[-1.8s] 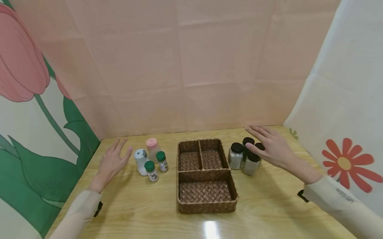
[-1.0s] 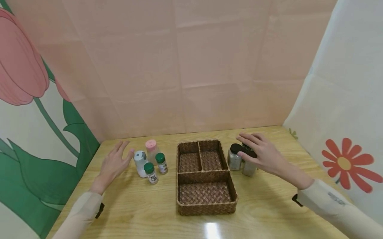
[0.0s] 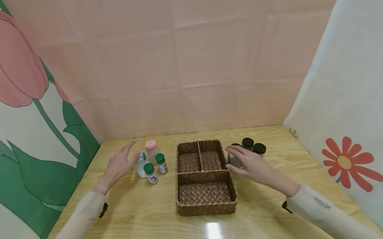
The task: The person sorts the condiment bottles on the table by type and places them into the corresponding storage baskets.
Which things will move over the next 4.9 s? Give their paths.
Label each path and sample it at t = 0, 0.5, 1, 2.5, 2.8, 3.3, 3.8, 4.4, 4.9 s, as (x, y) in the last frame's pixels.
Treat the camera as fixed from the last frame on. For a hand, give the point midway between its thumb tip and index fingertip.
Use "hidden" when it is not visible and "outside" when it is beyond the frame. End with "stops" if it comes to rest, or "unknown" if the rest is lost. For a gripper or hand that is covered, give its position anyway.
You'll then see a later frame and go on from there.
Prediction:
light blue shaker bottle: (142, 165) (142, 165) (142, 165) (142, 165) (139, 162) (137, 155) (134, 152) (131, 148) (132, 145)
left hand: (147, 146) (148, 148) (150, 149) (153, 157) (150, 154) (146, 148) (142, 144) (139, 140) (139, 136)
right hand: (236, 157) (233, 162) (231, 164) (233, 164) stops

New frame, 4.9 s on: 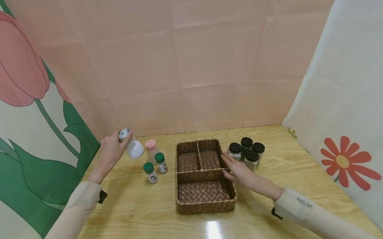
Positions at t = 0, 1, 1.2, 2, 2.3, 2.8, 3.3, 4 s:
light blue shaker bottle: (132, 144) (139, 139) (142, 138) (156, 134) (162, 135) (171, 134) (178, 136) (185, 141)
left hand: (138, 135) (147, 129) (150, 127) (167, 122) (173, 125) (183, 126) (191, 130) (199, 134)

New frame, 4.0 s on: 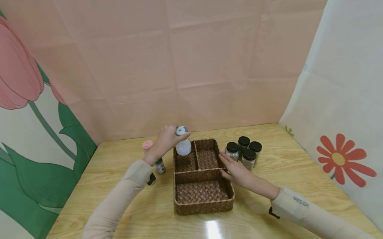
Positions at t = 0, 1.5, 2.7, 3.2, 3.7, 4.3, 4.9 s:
light blue shaker bottle: (183, 141) (187, 151) stops
left hand: (196, 134) (200, 146) (197, 142) (196, 145) (194, 144) (189, 144) (186, 142)

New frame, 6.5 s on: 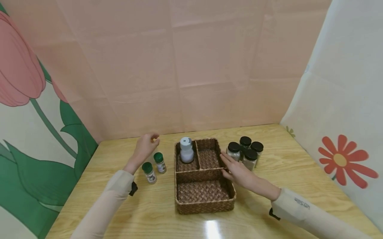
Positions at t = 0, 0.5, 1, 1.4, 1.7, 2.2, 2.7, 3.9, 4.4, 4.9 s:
left hand: (169, 138) (165, 137) (163, 139) (161, 139) (160, 139) (160, 142) stops

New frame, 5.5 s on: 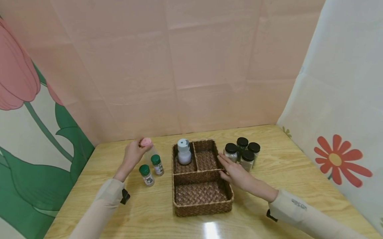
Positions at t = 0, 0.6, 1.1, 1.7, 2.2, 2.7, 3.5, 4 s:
pink-capped translucent bottle: (149, 149) (151, 144) (153, 143) (157, 141) (159, 141) (162, 143) (171, 147) (175, 148)
left hand: (159, 142) (160, 137) (162, 135) (164, 133) (167, 134) (171, 135) (181, 137) (186, 138)

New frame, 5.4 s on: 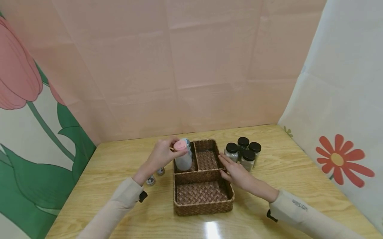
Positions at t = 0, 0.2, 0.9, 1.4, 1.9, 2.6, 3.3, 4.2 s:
left hand: (195, 148) (196, 149) (198, 155) (198, 155) (198, 156) (199, 157) (200, 159) (196, 155)

